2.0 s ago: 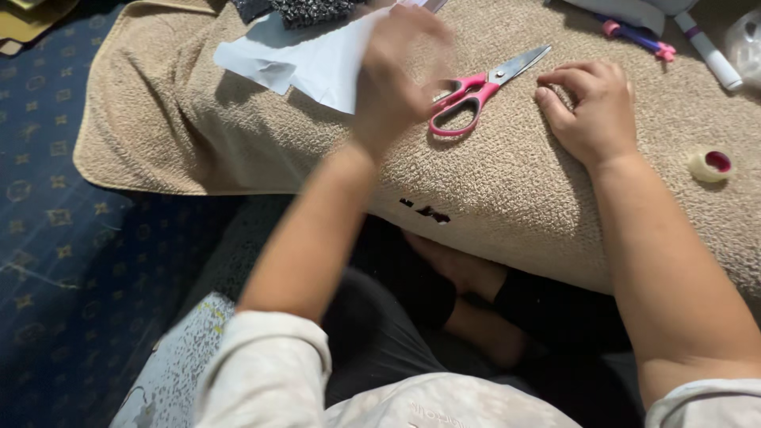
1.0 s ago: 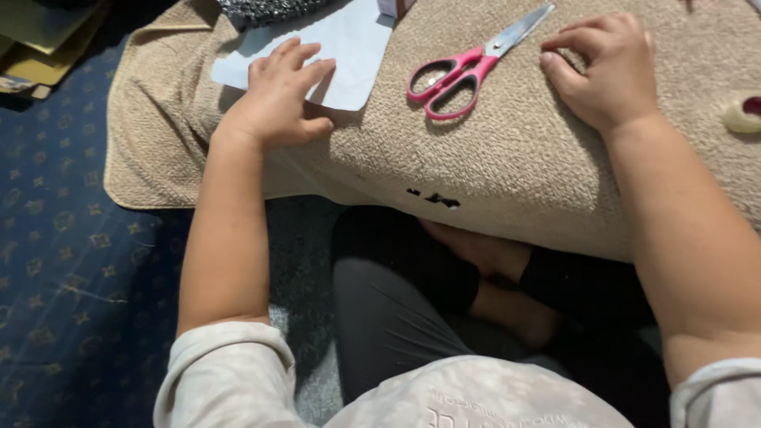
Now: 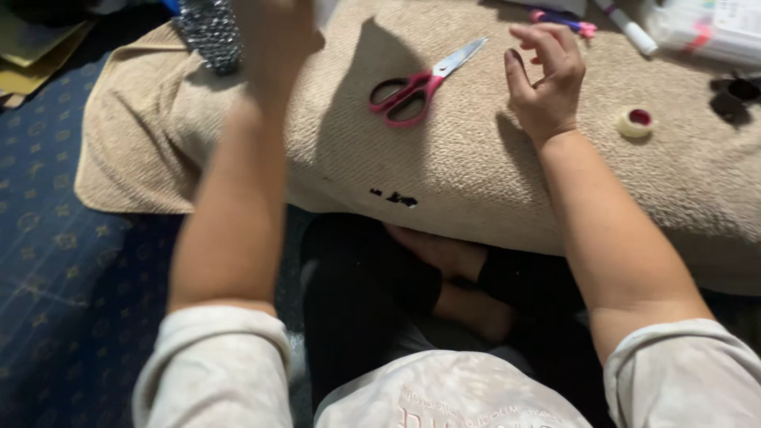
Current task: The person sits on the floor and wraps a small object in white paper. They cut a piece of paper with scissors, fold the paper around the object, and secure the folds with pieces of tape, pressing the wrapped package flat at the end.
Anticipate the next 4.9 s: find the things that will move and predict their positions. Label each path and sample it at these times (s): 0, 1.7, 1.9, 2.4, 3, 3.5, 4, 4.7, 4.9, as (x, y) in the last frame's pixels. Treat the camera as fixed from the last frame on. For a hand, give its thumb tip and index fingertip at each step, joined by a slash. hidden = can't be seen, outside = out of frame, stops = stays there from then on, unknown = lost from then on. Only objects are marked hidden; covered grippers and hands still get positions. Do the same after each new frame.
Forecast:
pink-handled scissors: (424, 84) (424, 84) (424, 84) (424, 84) (424, 84) (424, 84) (405, 80) (323, 104) (305, 100)
large white paper sheet: (323, 12) (517, 86) (512, 91) (506, 90) (506, 90) (506, 90) (506, 90) (506, 90) (516, 99)
black knob with metal clamp: (737, 97) (759, 78) (760, 75) outside (553, 67) (744, 48) outside outside outside
left hand: outside (524, 194)/(548, 140) (522, 196)/(546, 141) (518, 192)/(541, 137) (525, 189)/(542, 133) (524, 186)/(538, 130) (392, 97)/(395, 80) (318, 120)/(313, 107) (307, 105)/(320, 125)
right hand: (509, 54)/(513, 33) (735, 53)/outside (748, 57)/outside outside (591, 48)/(588, 50) outside outside (543, 160)/(557, 124) (441, 196)/(456, 122)

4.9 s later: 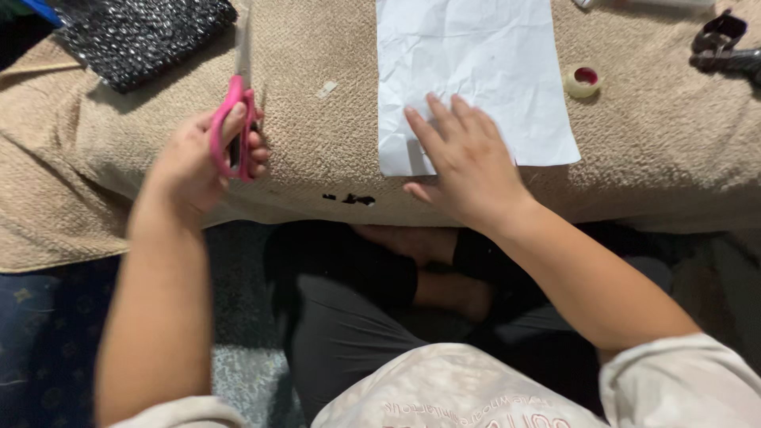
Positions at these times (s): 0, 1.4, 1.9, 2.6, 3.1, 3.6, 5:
pink-handled scissors: (240, 105) (378, 239) (381, 239) (383, 233) (383, 230) (386, 234) (390, 219)
large white paper sheet: (472, 74) (380, 73) (378, 98) (376, 104) (375, 109) (374, 118) (370, 141)
left hand: (245, 109)/(265, 128) (383, 259)/(394, 244) (393, 263)/(397, 251) (395, 260)/(394, 247) (392, 256)/(395, 250) (397, 260)/(399, 253) (401, 241)/(398, 245)
right hand: (406, 189)/(411, 109) (450, 148)/(445, 106) (457, 163)/(465, 139) (452, 168)/(461, 143) (453, 176)/(461, 150) (452, 189)/(461, 163) (454, 218)/(461, 192)

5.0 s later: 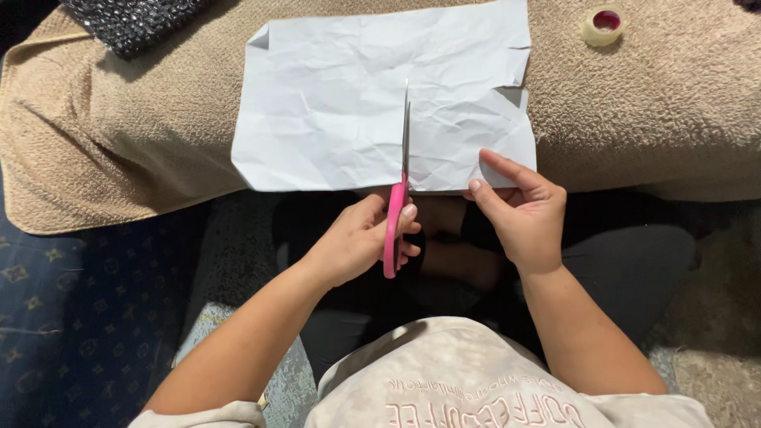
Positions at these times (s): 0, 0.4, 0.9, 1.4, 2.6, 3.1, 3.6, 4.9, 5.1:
pink-handled scissors: (401, 185) (402, 175) (401, 160) (401, 151) (415, 120) (419, 112) (380, 29) outside outside
large white paper sheet: (383, 102) (383, 106) (380, 105) (383, 108) (337, 102) (332, 100) outside (304, 33) (294, 30)
smaller white paper piece: hidden hidden hidden hidden (496, 110) (500, 110) (509, 74) outside outside
left hand: (412, 208)/(412, 213) (414, 197)/(417, 208) (418, 187)/(417, 208) (418, 179)/(418, 200) (433, 144)/(427, 156) (437, 136)/(433, 145) (385, 45)/(382, 49) (317, 82)/(307, 61) (393, 98)/(394, 62)
right hand: (472, 183)/(481, 154) (472, 189)/(481, 159) (472, 196)/(481, 165) (473, 205)/(480, 176) (484, 213)/(492, 183) (490, 210)/(500, 182) (504, 165)/(513, 133) (678, 115)/outside outside

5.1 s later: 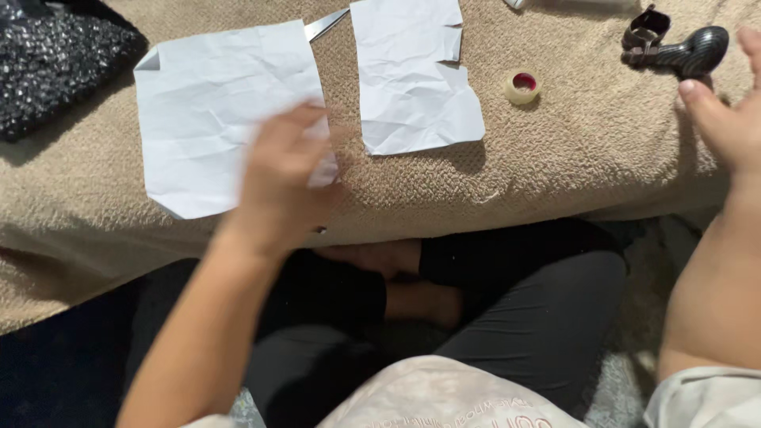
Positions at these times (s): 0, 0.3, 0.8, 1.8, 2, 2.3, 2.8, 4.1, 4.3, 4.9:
smaller white paper piece: (415, 75) (415, 75) (415, 75) (416, 53) (408, 16) (419, 38) (401, 35) (426, 53) (426, 54) (434, 52)
black knob with metal clamp: (678, 49) (681, 36) outside (421, 28) (422, 37) (436, 20) hidden hidden hidden hidden
left hand: (343, 158)/(341, 124) (418, 134)/(420, 110) (415, 132)/(423, 110) (416, 127)/(417, 112) (421, 117)/(420, 105) (418, 55)/(407, 55) outside (412, 88)/(422, 86) (409, 94)/(423, 88) (411, 95)/(421, 88)
right hand: (702, 86)/(751, 44) (683, 69)/(734, 12) outside (437, 36)/(449, 14) (435, 42)/(442, 16) (443, 24)/(426, 18) (424, 31)/(426, 20) (444, 60)/(449, 58) (464, 66)/(455, 66) (449, 90)/(470, 65)

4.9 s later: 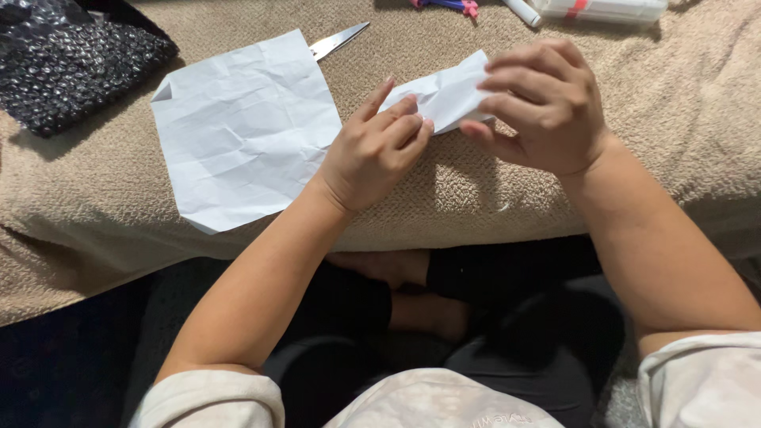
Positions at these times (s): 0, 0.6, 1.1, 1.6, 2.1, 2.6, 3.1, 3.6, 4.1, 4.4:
smaller white paper piece: (442, 95) (414, 102) (439, 99) (445, 92) (442, 87) (447, 94) (421, 113) stops
small tape roll with red core: hidden hidden hidden hidden hidden (530, 106) (554, 114) (484, 216) (479, 221) (475, 219)
left hand: (421, 131)/(431, 124) (411, 146)/(420, 136) (444, 103)/(424, 45) (444, 117)/(427, 59) (434, 112)/(425, 60) (435, 120)/(433, 48) (454, 107)/(435, 36) (470, 225)/(471, 197) (469, 239)/(461, 219) (466, 239)/(460, 225)
right hand: (458, 128)/(480, 105) (429, 133)/(417, 70) (426, 131)/(423, 63) (438, 132)/(458, 62) (438, 125)/(465, 59) (509, 142)/(541, 85) (552, 135)/(547, 127) (488, 234)/(487, 223) (475, 241)/(484, 227) (472, 240)/(479, 225)

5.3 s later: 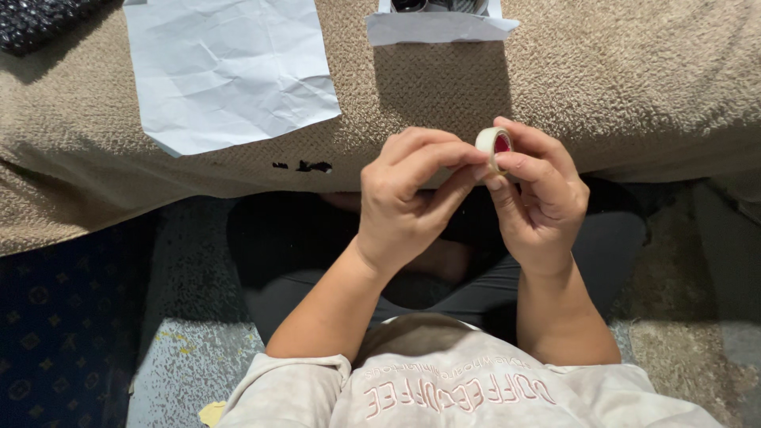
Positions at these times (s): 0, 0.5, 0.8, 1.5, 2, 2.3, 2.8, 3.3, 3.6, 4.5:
small tape roll with red core: (495, 150) (491, 151) (493, 147) (487, 152) (486, 150) (479, 154) (472, 160) (478, 159) (479, 164) (485, 188)
left hand: (480, 170)/(478, 151) (478, 165)/(470, 150) (489, 176)/(477, 156) (479, 177)/(467, 163) (480, 175)/(469, 152) (473, 169)/(464, 141) (457, 160)/(449, 150) (462, 154)/(455, 146) (459, 152)/(453, 143) (469, 146)/(466, 133)
right hand: (484, 174)/(494, 158) (478, 174)/(489, 159) (484, 173)/(494, 157) (480, 179)/(488, 162) (478, 175)/(485, 160) (476, 178)/(481, 160) (464, 182)/(474, 164) (458, 175)/(481, 177) (458, 173)/(484, 176) (468, 202)/(491, 209)

